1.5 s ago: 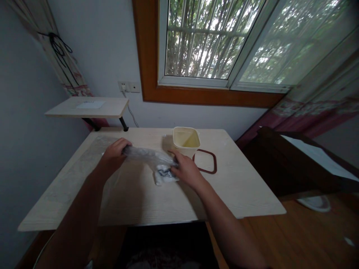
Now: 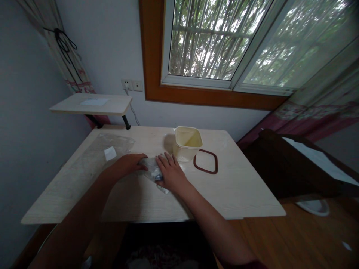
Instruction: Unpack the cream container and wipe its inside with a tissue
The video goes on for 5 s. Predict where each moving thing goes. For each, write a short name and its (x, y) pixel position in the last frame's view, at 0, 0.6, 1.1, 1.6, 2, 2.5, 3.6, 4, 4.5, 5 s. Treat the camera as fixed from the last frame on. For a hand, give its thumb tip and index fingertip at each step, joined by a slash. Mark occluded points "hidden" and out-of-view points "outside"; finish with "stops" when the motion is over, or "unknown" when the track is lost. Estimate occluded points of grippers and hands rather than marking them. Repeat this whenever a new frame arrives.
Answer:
left hand: (146, 167)/(147, 159) (149, 177)/(150, 156) (151, 173)/(153, 166) (152, 175)/(154, 170) (149, 172)/(147, 172) (142, 171)/(142, 171) (119, 148)/(119, 146) (155, 176)/(159, 166) (154, 172)/(154, 172) (154, 178)/(150, 174)
right hand: (157, 183)/(155, 159) (161, 178)/(157, 163) (165, 176)/(158, 168) (156, 178)/(153, 163) (161, 172)/(159, 167) (163, 171)/(160, 168) (164, 172)/(162, 168) (163, 173)/(162, 168) (160, 177)/(162, 169) (162, 177)/(163, 172)

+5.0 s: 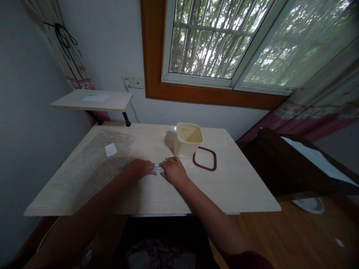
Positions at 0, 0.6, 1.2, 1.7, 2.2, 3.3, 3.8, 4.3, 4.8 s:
translucent gray trash bag with crumpled tissues: (158, 170) (156, 168) (163, 170) (158, 169) (154, 169) (154, 164) (158, 163) (156, 154) (154, 162)
left hand: (155, 173)/(150, 170) (144, 167)/(145, 166) (159, 171)/(159, 169) (149, 170)/(146, 169) (139, 170)/(131, 174) (140, 151)/(134, 159) (133, 142)/(140, 149) (155, 166)/(156, 158) (143, 161)/(144, 162)
right hand: (162, 173)/(163, 168) (163, 171)/(166, 169) (165, 169)/(166, 169) (165, 170)/(166, 169) (166, 169)/(166, 169) (156, 170)/(158, 160) (148, 156)/(150, 162) (157, 145)/(155, 153) (172, 150)/(174, 163)

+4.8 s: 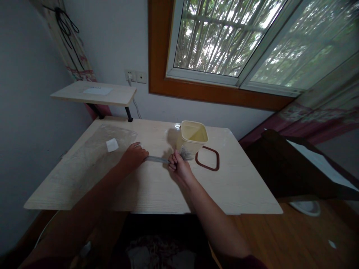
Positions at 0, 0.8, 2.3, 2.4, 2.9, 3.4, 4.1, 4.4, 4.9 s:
translucent gray trash bag with crumpled tissues: (156, 159) (140, 156) (137, 158) (137, 159) (137, 159) (136, 160) (136, 160) (137, 159) (139, 158)
left hand: (145, 158)/(146, 159) (158, 164)/(157, 162) (164, 165)/(162, 164) (164, 165)/(162, 164) (172, 168)/(169, 168) (168, 165)/(167, 168) (166, 162)/(165, 166) (167, 164)/(165, 168) (168, 164)/(164, 168)
right hand: (176, 149)/(177, 162) (179, 153)/(180, 169) (191, 154)/(189, 168) (191, 154)/(189, 168) (187, 153)/(186, 167) (192, 154)/(189, 162) (169, 161)/(168, 159) (173, 159)/(172, 160) (179, 155)/(177, 163)

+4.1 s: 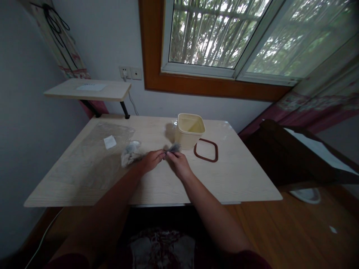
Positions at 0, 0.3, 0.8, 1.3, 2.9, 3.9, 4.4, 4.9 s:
translucent gray trash bag with crumpled tissues: (134, 154) (135, 154) (136, 152) (135, 152) (135, 151) (148, 153) (151, 145) (154, 144)
left hand: (164, 155)/(163, 159) (165, 157)/(164, 161) (166, 157)/(163, 162) (165, 155)/(164, 159) (162, 158)/(159, 161) (154, 151)/(157, 150) (160, 158)/(162, 146) (155, 149)/(153, 149)
right hand: (167, 153)/(166, 152) (171, 151)/(170, 152) (176, 146)/(175, 155) (175, 146)/(170, 148) (164, 146)/(166, 151) (156, 158)/(161, 164) (159, 148)/(163, 155) (160, 148)/(162, 153)

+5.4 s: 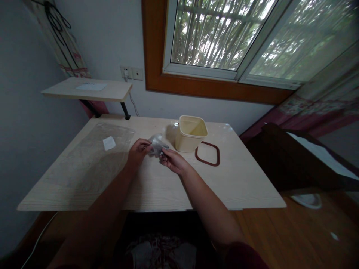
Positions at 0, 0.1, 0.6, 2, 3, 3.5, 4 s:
left hand: (151, 146)/(149, 145) (148, 144)/(149, 143) (157, 152)/(156, 150) (157, 156)/(159, 147) (158, 152)/(156, 150) (156, 155)/(155, 152) (156, 155)/(153, 150)
right hand: (162, 149)/(162, 152) (163, 150)/(163, 152) (163, 152)/(165, 152) (163, 153)/(163, 149) (160, 155)/(164, 149) (164, 153)/(166, 149) (158, 157)/(156, 154)

